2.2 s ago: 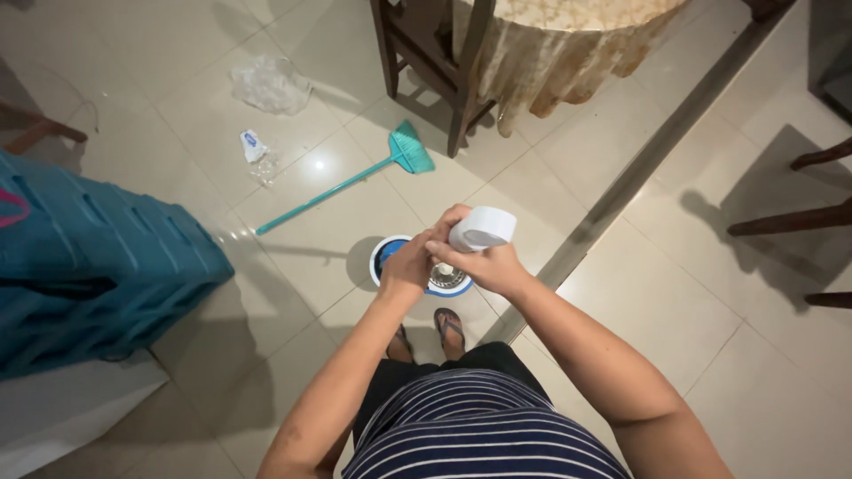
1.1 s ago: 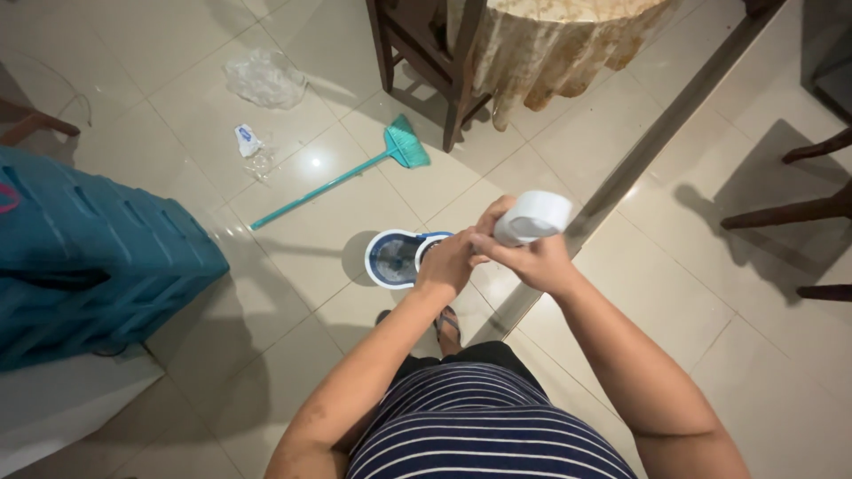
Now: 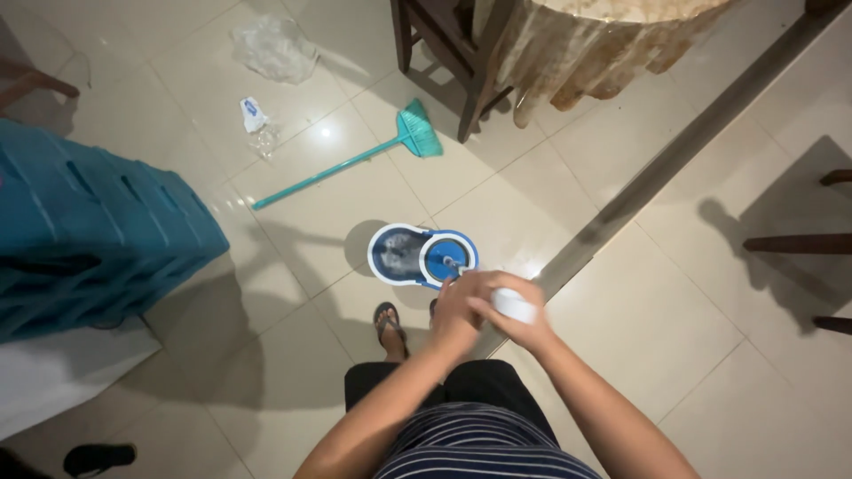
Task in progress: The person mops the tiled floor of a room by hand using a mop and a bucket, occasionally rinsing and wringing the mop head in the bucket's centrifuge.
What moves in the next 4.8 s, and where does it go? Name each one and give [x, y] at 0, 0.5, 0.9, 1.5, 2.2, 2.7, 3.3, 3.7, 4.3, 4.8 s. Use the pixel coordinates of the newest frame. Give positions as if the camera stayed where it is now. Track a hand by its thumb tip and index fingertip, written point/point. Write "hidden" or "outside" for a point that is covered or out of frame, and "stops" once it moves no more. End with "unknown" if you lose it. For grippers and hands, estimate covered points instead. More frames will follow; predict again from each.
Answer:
spin mop with grey handle and round blue head: [470, 277] [467, 280] [466, 280] [465, 279] [475, 291] [478, 291] [483, 292] [472, 294] [467, 286] [459, 288]
left hand: [488, 304]/[492, 284] [493, 304]/[498, 287] [482, 306]/[487, 293] [483, 304]/[487, 288] [517, 325]/[517, 304] [506, 317]/[507, 300] [518, 321]/[517, 304] [499, 303]/[502, 288] [477, 303]/[480, 284] [466, 291]/[466, 266]
right hand: [474, 303]/[485, 298] [474, 303]/[481, 299] [468, 308]/[475, 303] [468, 306]/[476, 303] [503, 318]/[513, 317] [497, 318]/[501, 308] [511, 318]/[520, 315] [482, 313]/[491, 304] [469, 309]/[481, 310] [443, 303]/[458, 313]

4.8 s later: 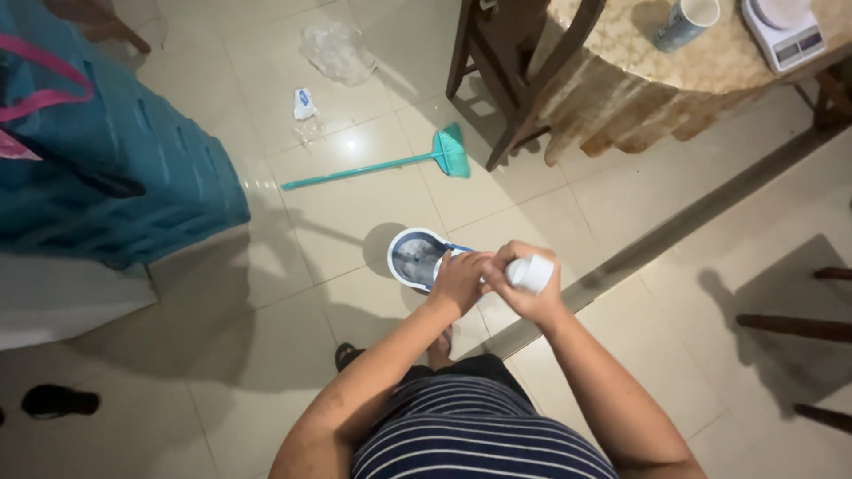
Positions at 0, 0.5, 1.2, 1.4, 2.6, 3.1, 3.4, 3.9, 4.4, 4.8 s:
spin mop with grey handle and round blue head: [490, 270] [373, 281] [240, 213] [253, 182] [323, 144] [304, 93] [301, 107] [316, 130] [306, 131] [247, 183]
left hand: [488, 284]/[492, 261] [410, 289]/[413, 258] [242, 255]/[225, 229] [237, 260]/[224, 237] [283, 258]/[278, 237] [281, 248]/[277, 227] [287, 245]/[285, 226] [290, 241]/[286, 222] [297, 249]/[294, 231] [296, 266]/[288, 248]
right hand: [487, 266]/[499, 276] [331, 299]/[346, 299] [239, 192]/[251, 193] [251, 168]/[262, 167] [352, 151]/[343, 139] [330, 119]/[326, 102] [316, 126]/[317, 114] [349, 168]/[340, 159] [328, 160]/[323, 152] [309, 193]/[294, 191]

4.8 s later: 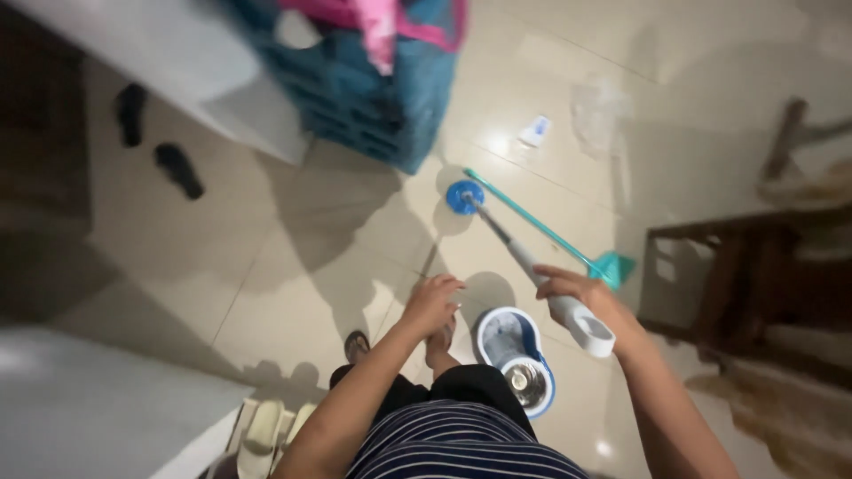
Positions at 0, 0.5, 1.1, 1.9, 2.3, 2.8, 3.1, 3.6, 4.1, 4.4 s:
spin mop with grey handle and round blue head: [513, 247] [383, 281] [396, 311] [414, 327] [381, 276] [375, 305] [313, 234] [353, 202] [311, 197] [384, 203]
left hand: [455, 306]/[463, 286] [342, 332]/[343, 311] [282, 357]/[287, 335] [358, 396]/[353, 377] [329, 406]/[321, 390] [301, 364]/[293, 347] [302, 362]/[287, 349] [346, 322]/[328, 317] [355, 308]/[338, 304] [342, 293]/[325, 287]
right hand: [554, 309]/[544, 297] [397, 328]/[396, 306] [431, 380]/[444, 346] [467, 375]/[466, 352] [430, 311]/[427, 292] [436, 342]/[431, 320] [376, 255]/[368, 249] [423, 208]/[410, 198] [369, 199]/[357, 190] [457, 178]/[434, 174]

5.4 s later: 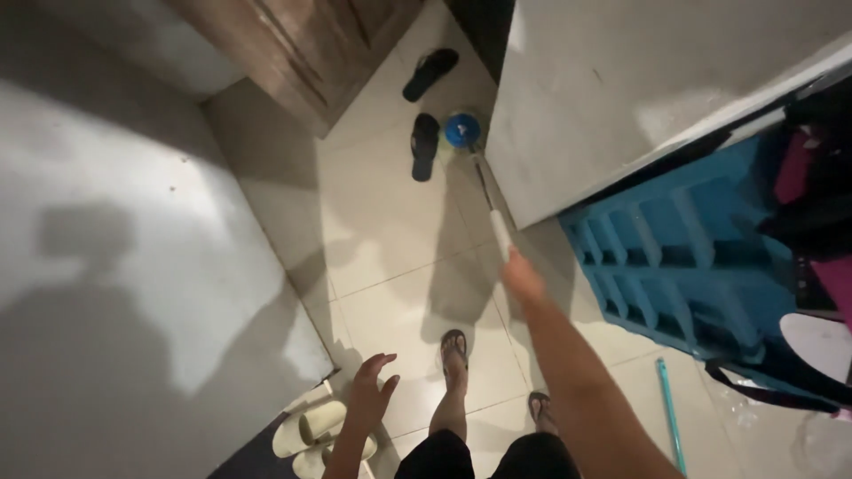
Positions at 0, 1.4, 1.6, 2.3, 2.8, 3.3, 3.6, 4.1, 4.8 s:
spin mop with grey handle and round blue head: [491, 206] [577, 463] outside outside [622, 475] [727, 430] [773, 416] [655, 478] outside
left hand: [397, 376]/[392, 356] [518, 453]/[532, 435] outside/[561, 475] [540, 455]/[559, 444] [522, 417]/[542, 406] [562, 416]/[577, 401] [583, 443]/[599, 426] [591, 455]/[612, 447] outside
right hand: [505, 261]/[512, 249] outside outside outside outside outside/[683, 469] [721, 463]/[730, 452] outside outside

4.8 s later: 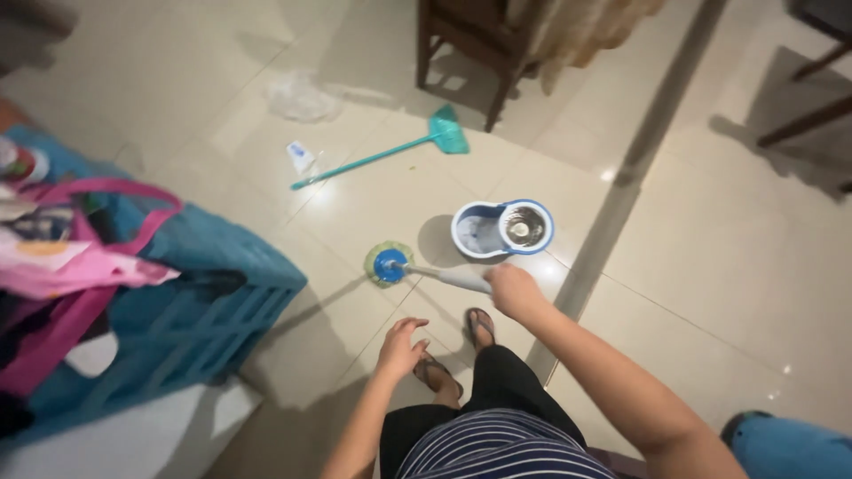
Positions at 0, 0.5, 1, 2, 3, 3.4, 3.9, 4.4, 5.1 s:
spin mop with grey handle and round blue head: [442, 274] [452, 298] [494, 222] [495, 198] [509, 144] [593, 154] [593, 207] [519, 261] [518, 320]
blue and white spin mop bucket: [503, 229] [503, 229] [503, 229] [503, 229] [503, 229] [503, 229] [503, 229] [502, 229] [495, 252]
left hand: [425, 342]/[425, 322] [433, 346]/[432, 326] [451, 314]/[447, 295] [472, 285]/[467, 268] [479, 177]/[486, 156] [544, 181]/[557, 154] [558, 211]/[575, 196] [504, 269]/[515, 269] [507, 323]/[519, 318]
right hand: [494, 290]/[486, 280] [503, 332]/[497, 314] [560, 261]/[546, 243] [530, 239]/[529, 238] [564, 113]/[575, 99] [586, 128]/[594, 135] [595, 184]/[600, 195] [517, 264]/[521, 268] [511, 326]/[518, 330]

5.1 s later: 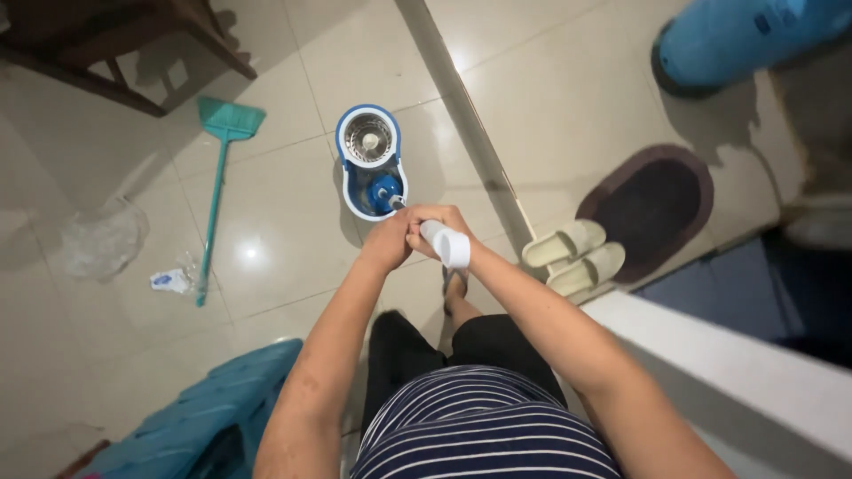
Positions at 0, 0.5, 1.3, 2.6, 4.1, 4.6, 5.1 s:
spin mop with grey handle and round blue head: [415, 220] [421, 295] [522, 451] outside outside outside [691, 451]
blue and white spin mop bucket: [371, 162] [383, 234] [501, 395] outside [676, 468] [665, 464] [665, 464]
left hand: [415, 228]/[420, 211] [416, 300]/[425, 286] [513, 447]/[520, 427] outside outside outside outside/[685, 474]
right hand: [411, 238]/[418, 234] [410, 320]/[417, 319] outside outside outside outside [712, 451]/[715, 444]

